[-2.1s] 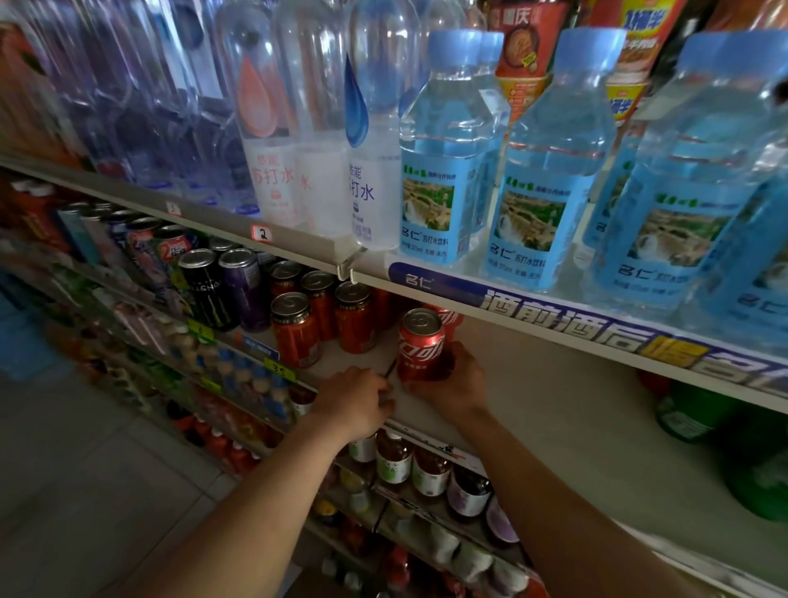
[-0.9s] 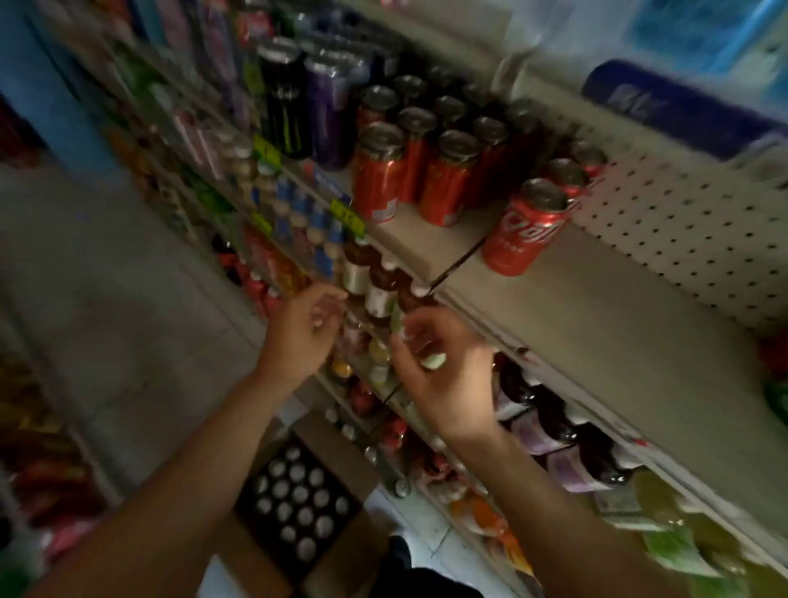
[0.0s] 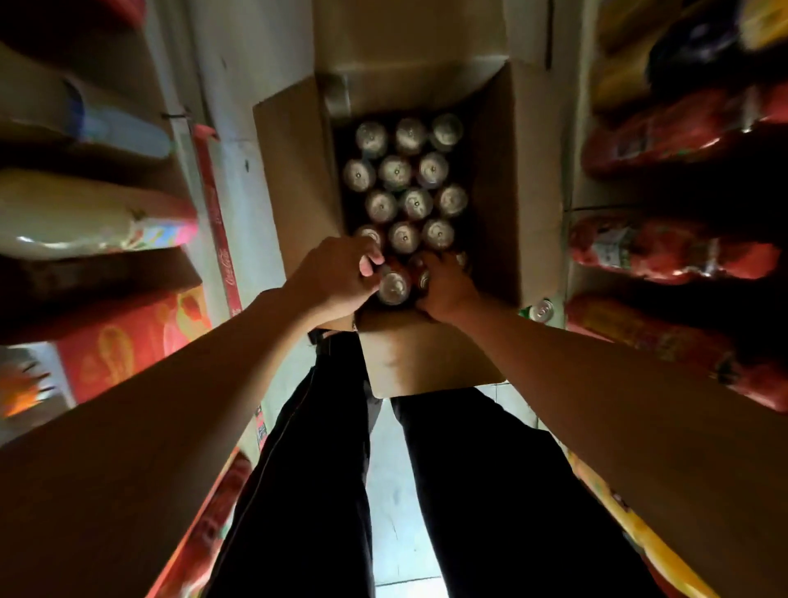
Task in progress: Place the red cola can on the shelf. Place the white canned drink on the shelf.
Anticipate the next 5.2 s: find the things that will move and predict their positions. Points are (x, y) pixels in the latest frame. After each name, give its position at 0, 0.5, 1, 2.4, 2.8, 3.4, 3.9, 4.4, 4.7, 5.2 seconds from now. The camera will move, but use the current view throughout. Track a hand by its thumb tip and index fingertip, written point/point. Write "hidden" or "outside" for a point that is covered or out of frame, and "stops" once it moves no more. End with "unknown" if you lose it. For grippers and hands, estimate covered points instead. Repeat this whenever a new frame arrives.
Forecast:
red cola can: (427, 277) (466, 272) hidden hidden hidden hidden hidden hidden hidden hidden
left hand: (386, 275)/(383, 263) (430, 322)/(429, 236) unknown
right hand: (414, 306)/(417, 255) (473, 255)/(482, 252) unknown

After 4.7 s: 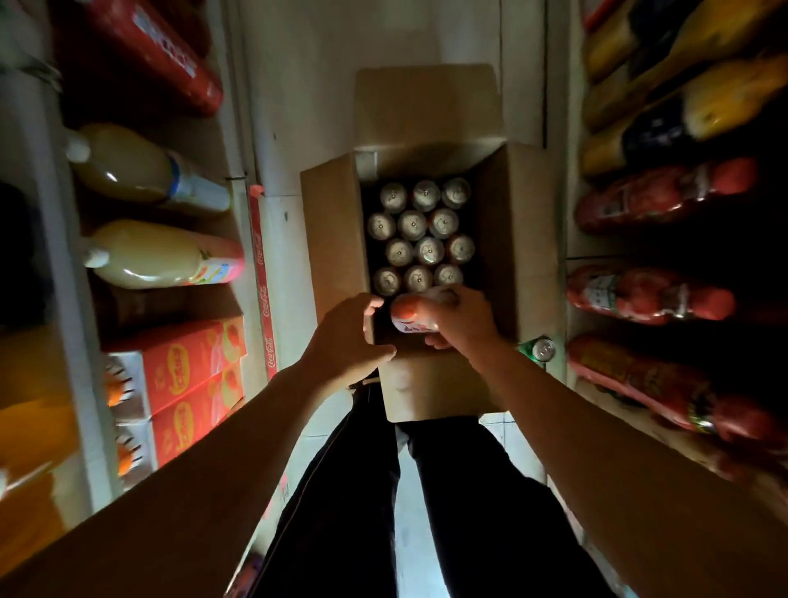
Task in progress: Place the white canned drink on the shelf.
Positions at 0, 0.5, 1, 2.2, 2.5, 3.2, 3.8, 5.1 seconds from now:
white and orange drink can: (404, 317) (404, 317) (404, 317) (404, 317) (404, 317) (404, 317) (404, 317) (565, 285)

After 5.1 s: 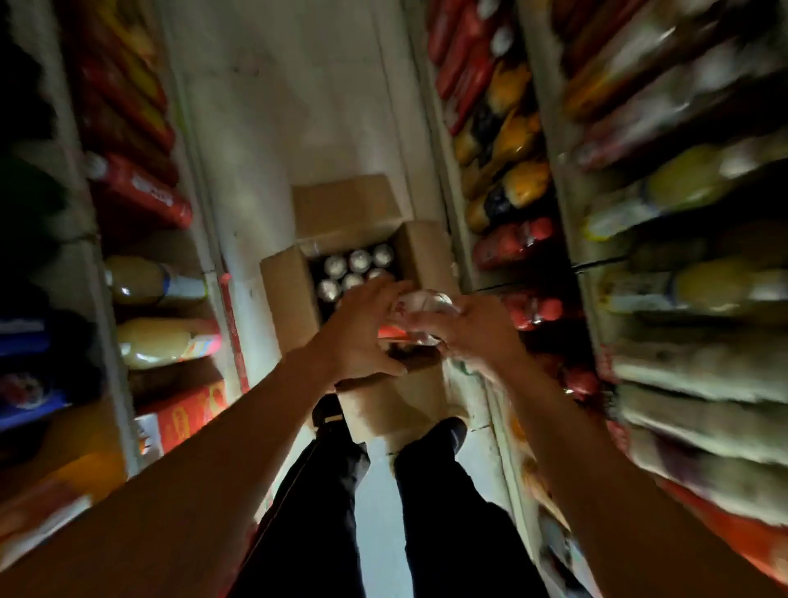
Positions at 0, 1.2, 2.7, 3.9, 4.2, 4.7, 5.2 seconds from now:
white and orange drink can: (381, 347) (381, 347) (381, 347) (381, 347) (381, 347) (376, 345) (505, 308)

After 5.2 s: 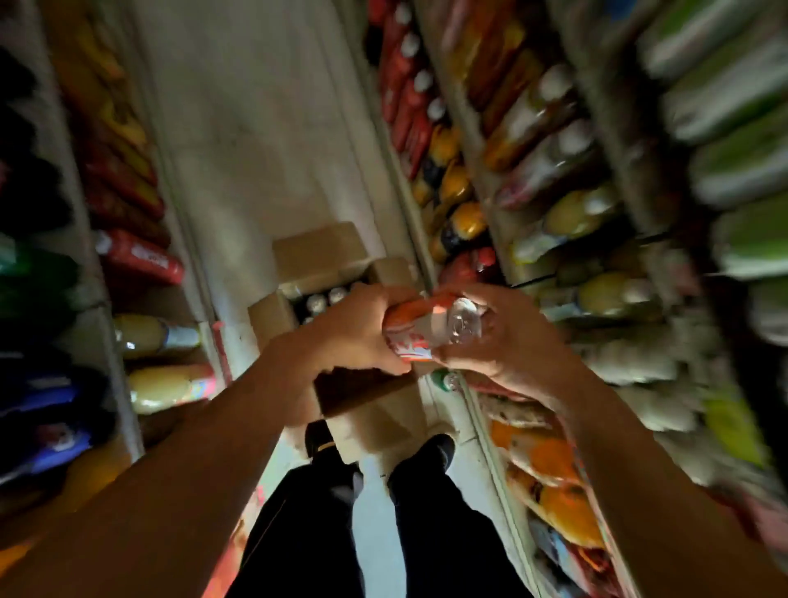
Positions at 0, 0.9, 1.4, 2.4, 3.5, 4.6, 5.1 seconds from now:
white and orange drink can: (431, 327) hidden hidden outside stops
left hand: (407, 371)/(421, 314) outside outside unknown

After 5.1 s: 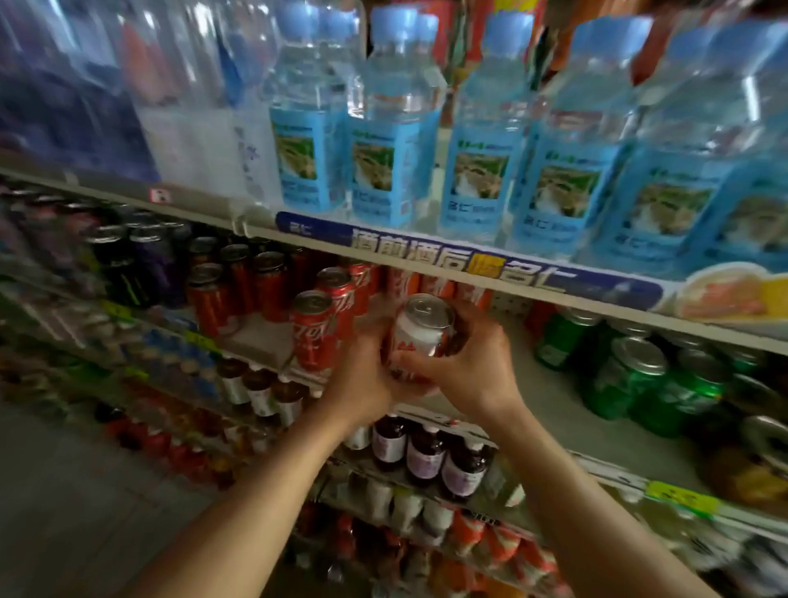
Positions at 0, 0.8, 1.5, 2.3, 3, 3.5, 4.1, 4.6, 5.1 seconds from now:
white and orange drink can: (420, 337) (495, 329) (505, 318) (504, 316) stops
left hand: (440, 383)/(427, 320) (436, 395)/(427, 363) (430, 396)/(427, 364) (429, 395)/(426, 362) (428, 392)/(427, 362) (261, 545)/(257, 538) outside outside outside
right hand: (393, 361)/(421, 309) (470, 351)/(504, 321) (489, 327)/(514, 323) (467, 352)/(491, 318) (458, 345)/(493, 318) (288, 544)/(285, 547) outside outside outside

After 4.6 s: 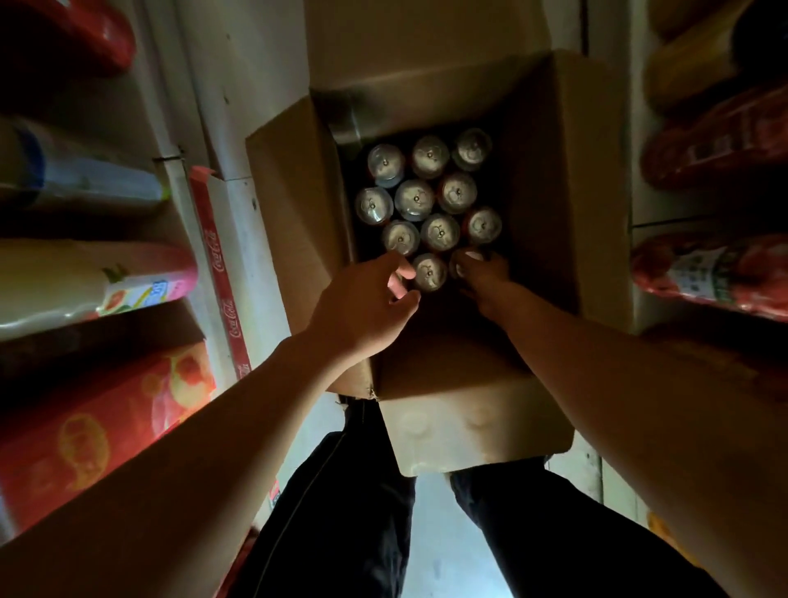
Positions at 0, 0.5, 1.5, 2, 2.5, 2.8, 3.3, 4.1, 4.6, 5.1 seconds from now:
white and orange drink can: (467, 263) outside hidden hidden hidden hidden hidden hidden hidden hidden
white and orange drink can: (428, 271) (428, 271) (428, 271) (428, 271) (428, 271) (428, 271) (428, 271) (428, 271) (426, 269) outside
left hand: (417, 290)/(417, 277) (688, 462)/(669, 227) unknown
right hand: (451, 257)/(461, 250) outside unknown

